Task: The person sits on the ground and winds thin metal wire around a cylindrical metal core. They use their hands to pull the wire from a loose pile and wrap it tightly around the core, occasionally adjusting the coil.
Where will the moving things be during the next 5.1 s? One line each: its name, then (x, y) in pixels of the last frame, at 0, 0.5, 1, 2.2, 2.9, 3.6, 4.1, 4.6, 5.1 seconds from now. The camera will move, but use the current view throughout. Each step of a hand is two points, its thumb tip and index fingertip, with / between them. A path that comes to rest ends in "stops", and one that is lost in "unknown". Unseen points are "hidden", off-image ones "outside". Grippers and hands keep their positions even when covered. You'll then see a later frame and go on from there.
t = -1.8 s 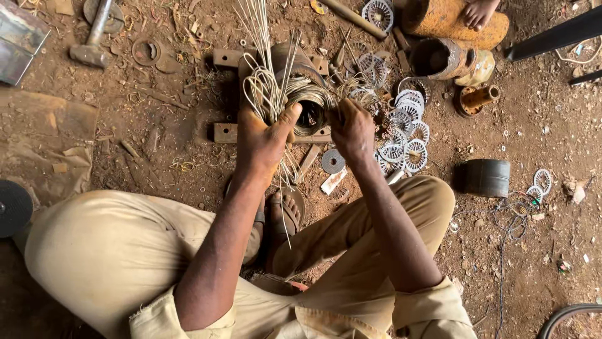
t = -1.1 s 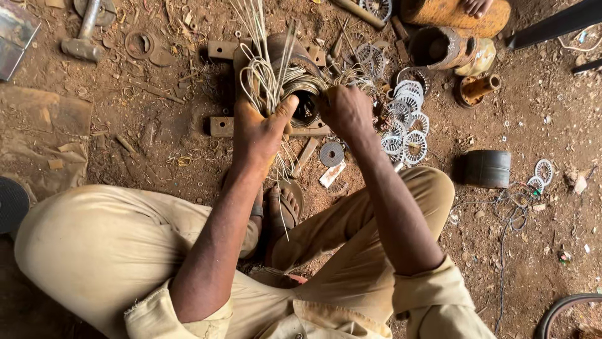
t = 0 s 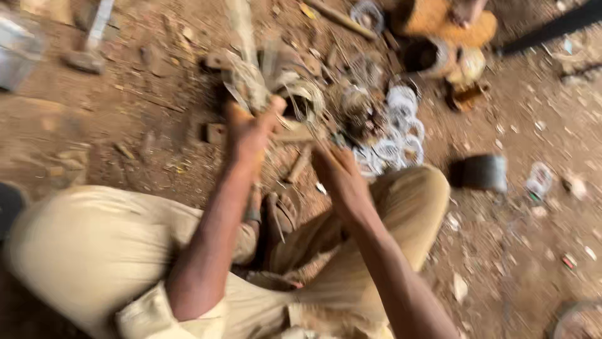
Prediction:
thick bundle of long wire strands: (252, 89) (267, 106) (282, 124) (255, 109) (248, 113) (250, 112) (260, 114) (285, 121) (284, 131)
small hank of looped wire: (243, 85) hidden hidden (241, 107) (232, 103) (238, 104) (243, 105) (253, 111) (262, 117)
left hand: (284, 97)/(276, 109) (280, 113)/(290, 120) (300, 151)/(296, 124) (280, 114)/(270, 118) (269, 113)/(250, 125) (265, 126)/(265, 107) (268, 124)/(276, 99) (300, 136)/(298, 138) (310, 164)/(304, 137)
right hand: (333, 152)/(330, 175) (403, 208)/(403, 218) (297, 188)/(304, 205) (320, 125)/(328, 130) (400, 159)/(392, 178) (348, 162)/(335, 174) (313, 176)/(306, 192) (287, 199)/(304, 130) (289, 187)/(290, 164)

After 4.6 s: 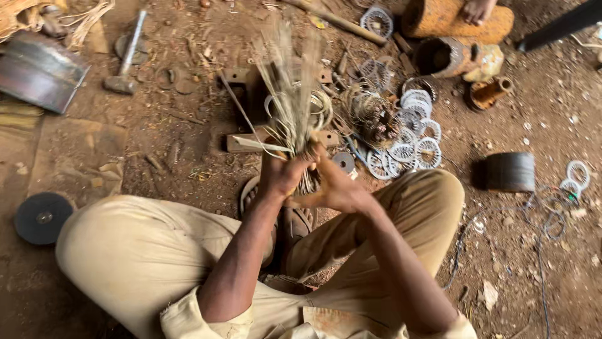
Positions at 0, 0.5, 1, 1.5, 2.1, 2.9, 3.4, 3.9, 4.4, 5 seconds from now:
thick bundle of long wire strands: (294, 127) (295, 137) (322, 133) (341, 129) (327, 139) (357, 119) (413, 119) (376, 128) (263, 135) (251, 148)
small hank of looped wire: (264, 119) (273, 124) (281, 129) (268, 130) (285, 132) (259, 118) (258, 133) hidden hidden hidden
left hand: (308, 140)/(308, 143) (318, 166)/(313, 141) (314, 151)/(298, 134) (298, 138)/(288, 123) (310, 146)/(302, 130) (284, 122)/(278, 131) (231, 103)/(225, 97) (276, 112)/(281, 96) (252, 92)/(244, 92) (274, 151)/(249, 152)
right hand: (299, 201)/(314, 135) (303, 191)/(303, 168) (309, 192)/(307, 161) (318, 175)/(323, 152) (310, 186)/(315, 166) (326, 161)/(332, 170) (368, 156)/(369, 147) (338, 175)/(342, 178) (281, 208)/(277, 198) (302, 214)/(287, 202)

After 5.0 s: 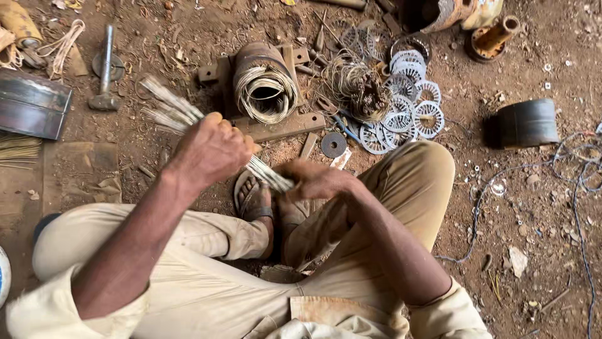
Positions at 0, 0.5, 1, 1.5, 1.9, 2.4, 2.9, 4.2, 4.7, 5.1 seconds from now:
thick bundle of long wire strands: (221, 143) (212, 126) (232, 145) (239, 147) (285, 166) (284, 173) (276, 195) hidden hidden hidden
left hand: (246, 142)/(220, 148) (200, 122)/(197, 121) (225, 139)/(227, 148) (245, 136)/(243, 140) (290, 175)/(289, 173) (301, 185)/(285, 142) (287, 169)/(285, 150) (61, 35)/outside (226, 157)/(224, 128) (249, 127)/(245, 92)
right hand: (287, 202)/(271, 193) (363, 95)/(319, 94) (317, 114)/(300, 129) (281, 161)/(291, 138) (278, 197)/(265, 139) (286, 207)/(272, 154) (287, 230)/(277, 169) (307, 125)/(309, 92) (295, 108)/(308, 102) (295, 106)/(304, 111)

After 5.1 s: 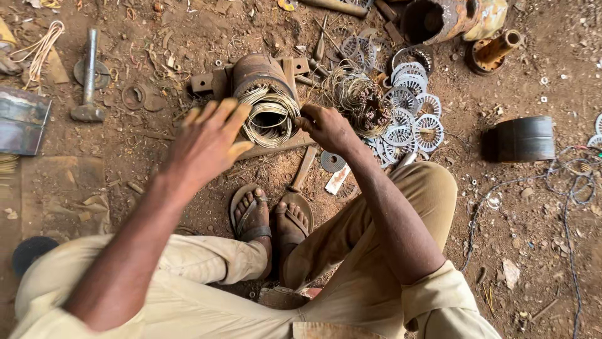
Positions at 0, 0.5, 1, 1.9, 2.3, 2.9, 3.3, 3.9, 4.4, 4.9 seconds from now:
thin bundle of wire strands: hidden hidden hidden (274, 140) (260, 123) (258, 104) (280, 112) (288, 141) (193, 132) (177, 142)
left hand: (249, 145)/(245, 109) (279, 133)/(270, 123) (255, 129)/(254, 114) (256, 141)/(280, 121) (268, 133)/(272, 126) (258, 120)/(265, 131) (285, 138)/(293, 144) (301, 147)/(304, 135) (163, 110)/(191, 125) (140, 111)/(170, 127)
right hand: (295, 120)/(303, 123) (298, 120)/(301, 112) (277, 143)/(283, 134) (287, 189)/(289, 185) (278, 204)/(292, 198) (312, 158)/(303, 158) (342, 137)/(335, 145) (314, 147)/(303, 154) (270, 190)/(265, 178) (259, 197)/(256, 219)

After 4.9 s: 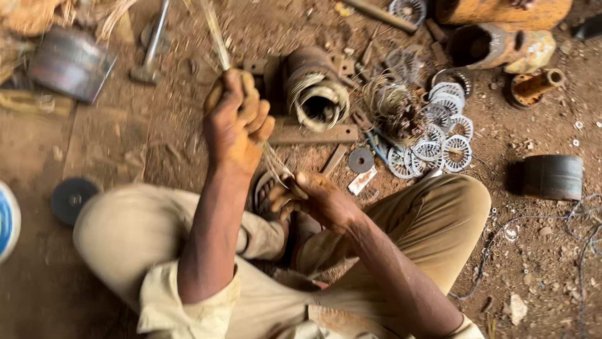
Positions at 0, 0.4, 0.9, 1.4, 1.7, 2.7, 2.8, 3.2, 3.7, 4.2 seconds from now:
thin bundle of wire strands: (243, 108) (240, 108) (275, 122) (305, 122) (202, 93) (232, 88) (232, 89) (239, 88) (244, 84) (269, 90)
left hand: (223, 71)/(243, 92) (219, 74)/(244, 94) (274, 96)/(291, 119) (304, 110)/(316, 134) (199, 73)/(223, 101) (222, 69)/(248, 93) (224, 71)/(249, 94) (231, 71)/(254, 96) (238, 70)/(263, 92) (267, 76)/(281, 97)
right hand: (300, 176)/(292, 196) (314, 185)/(292, 181) (278, 197)/(291, 198) (283, 179)/(289, 166) (309, 154)/(312, 131) (324, 120)/(330, 119) (329, 107)/(331, 111) (328, 111)/(329, 109) (324, 103)/(328, 107) (327, 119)/(339, 130)

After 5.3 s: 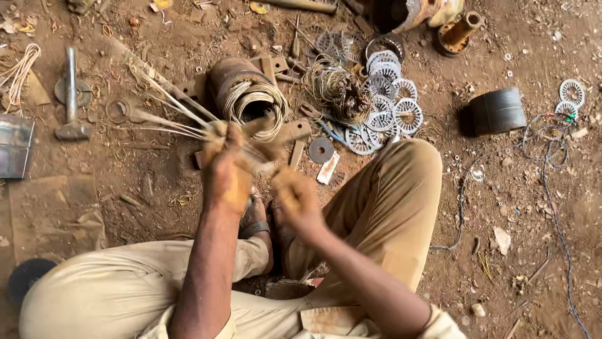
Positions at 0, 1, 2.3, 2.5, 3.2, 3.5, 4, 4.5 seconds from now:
thin bundle of wire strands: (212, 130) (179, 125) (216, 137) (202, 139) (183, 124) (180, 127) (197, 124) (204, 133)
left hand: (226, 121)/(229, 132) (188, 111)/(203, 125) (214, 127)/(261, 133) (214, 128)/(230, 119) (189, 113)/(211, 126) (188, 115)/(211, 128) (206, 112)/(221, 127) (210, 120)/(231, 138)
right hand: (287, 182)/(285, 181) (273, 121)/(280, 125) (336, 160)/(324, 168) (287, 164)/(288, 184) (278, 138)/(272, 117) (276, 120)/(274, 121) (262, 127)/(276, 131) (396, 176)/(393, 192)

